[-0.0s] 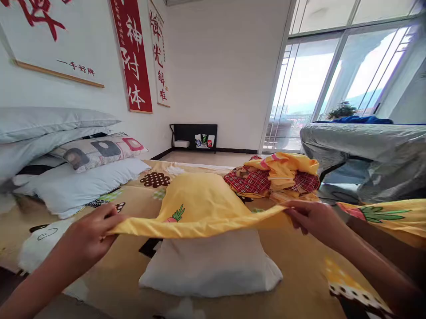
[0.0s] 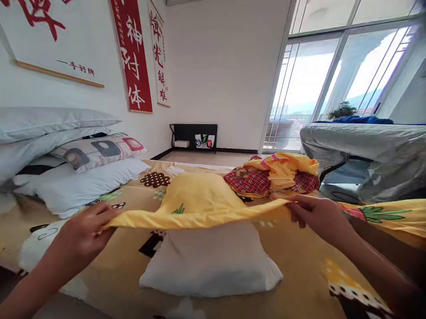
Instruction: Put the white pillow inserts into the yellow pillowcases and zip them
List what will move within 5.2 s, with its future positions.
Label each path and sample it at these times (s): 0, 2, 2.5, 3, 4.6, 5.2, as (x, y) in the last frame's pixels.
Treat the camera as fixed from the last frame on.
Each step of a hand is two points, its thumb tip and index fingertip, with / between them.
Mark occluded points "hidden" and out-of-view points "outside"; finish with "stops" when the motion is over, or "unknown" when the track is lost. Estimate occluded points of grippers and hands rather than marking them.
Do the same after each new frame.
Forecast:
yellow cartoon-print pillowcase: (201, 200) (187, 179) (205, 177) (202, 179) stops
white pillow insert: (210, 259) (217, 208) (209, 202) (208, 208) (206, 207) (204, 210)

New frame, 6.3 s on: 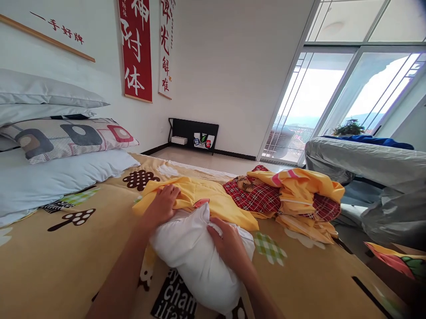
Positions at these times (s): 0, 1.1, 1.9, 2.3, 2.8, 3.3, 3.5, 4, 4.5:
white pillow insert: (198, 255) (203, 256) (209, 251) (208, 239) (213, 246) (224, 237) (221, 235) (219, 237) (223, 241)
left hand: (175, 205)/(180, 198) (192, 203)/(188, 208) (187, 210)/(186, 211) (178, 202)/(176, 204) (206, 218)/(210, 227) (200, 224)/(207, 216) (184, 209)/(191, 208) (179, 208)/(186, 204) (209, 229)/(213, 232)
right hand: (212, 225)/(207, 219) (197, 239)/(190, 241) (210, 223)/(213, 208) (186, 255)/(193, 219) (206, 231)/(200, 235) (237, 216)/(230, 208) (229, 217)/(225, 206) (191, 244)/(193, 224) (195, 236)/(192, 231)

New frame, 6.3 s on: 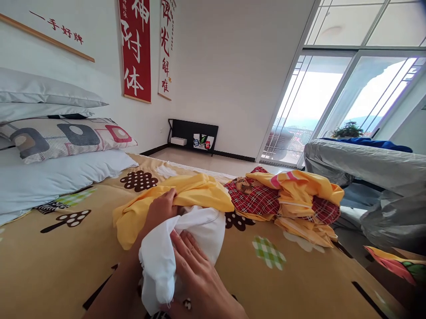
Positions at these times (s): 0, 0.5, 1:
yellow cartoon-print pillowcase: (181, 195) (180, 199) (193, 204)
white pillow insert: (181, 248) (189, 250) (179, 250)
left hand: (175, 204)/(177, 199) (174, 220)/(190, 213) (210, 230)/(219, 224)
right hand: (169, 297)/(163, 247) (185, 257)/(180, 227) (197, 240)/(192, 228)

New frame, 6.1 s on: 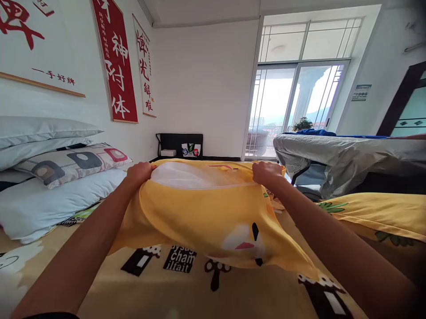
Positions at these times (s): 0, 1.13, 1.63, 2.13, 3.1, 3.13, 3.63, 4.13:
yellow cartoon-print pillowcase: (203, 215) (197, 253) (198, 209) (193, 231) (196, 255) (197, 256) (194, 261) (196, 257)
white pillow insert: (196, 180) (198, 228) (186, 167) (187, 192) (194, 226) (195, 227) (195, 227) (191, 218)
left hand: (153, 171)/(150, 172) (171, 227)/(166, 227) unknown

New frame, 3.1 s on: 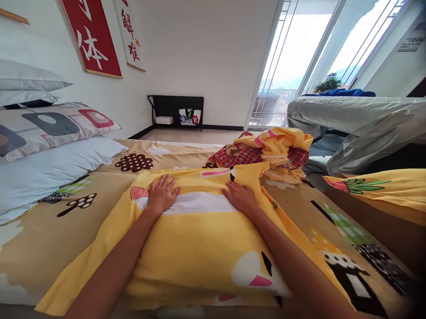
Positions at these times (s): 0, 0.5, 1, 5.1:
yellow cartoon-print pillowcase: (203, 235) (202, 243) (203, 238) (210, 215)
white pillow insert: (200, 205) (201, 207) (196, 196) (187, 208)
left hand: (179, 189)/(177, 179) (137, 226)/(137, 209) unknown
right hand: (223, 190)/(224, 186) (271, 223)/(269, 211) (288, 253)/(279, 247) (251, 185)/(245, 184)

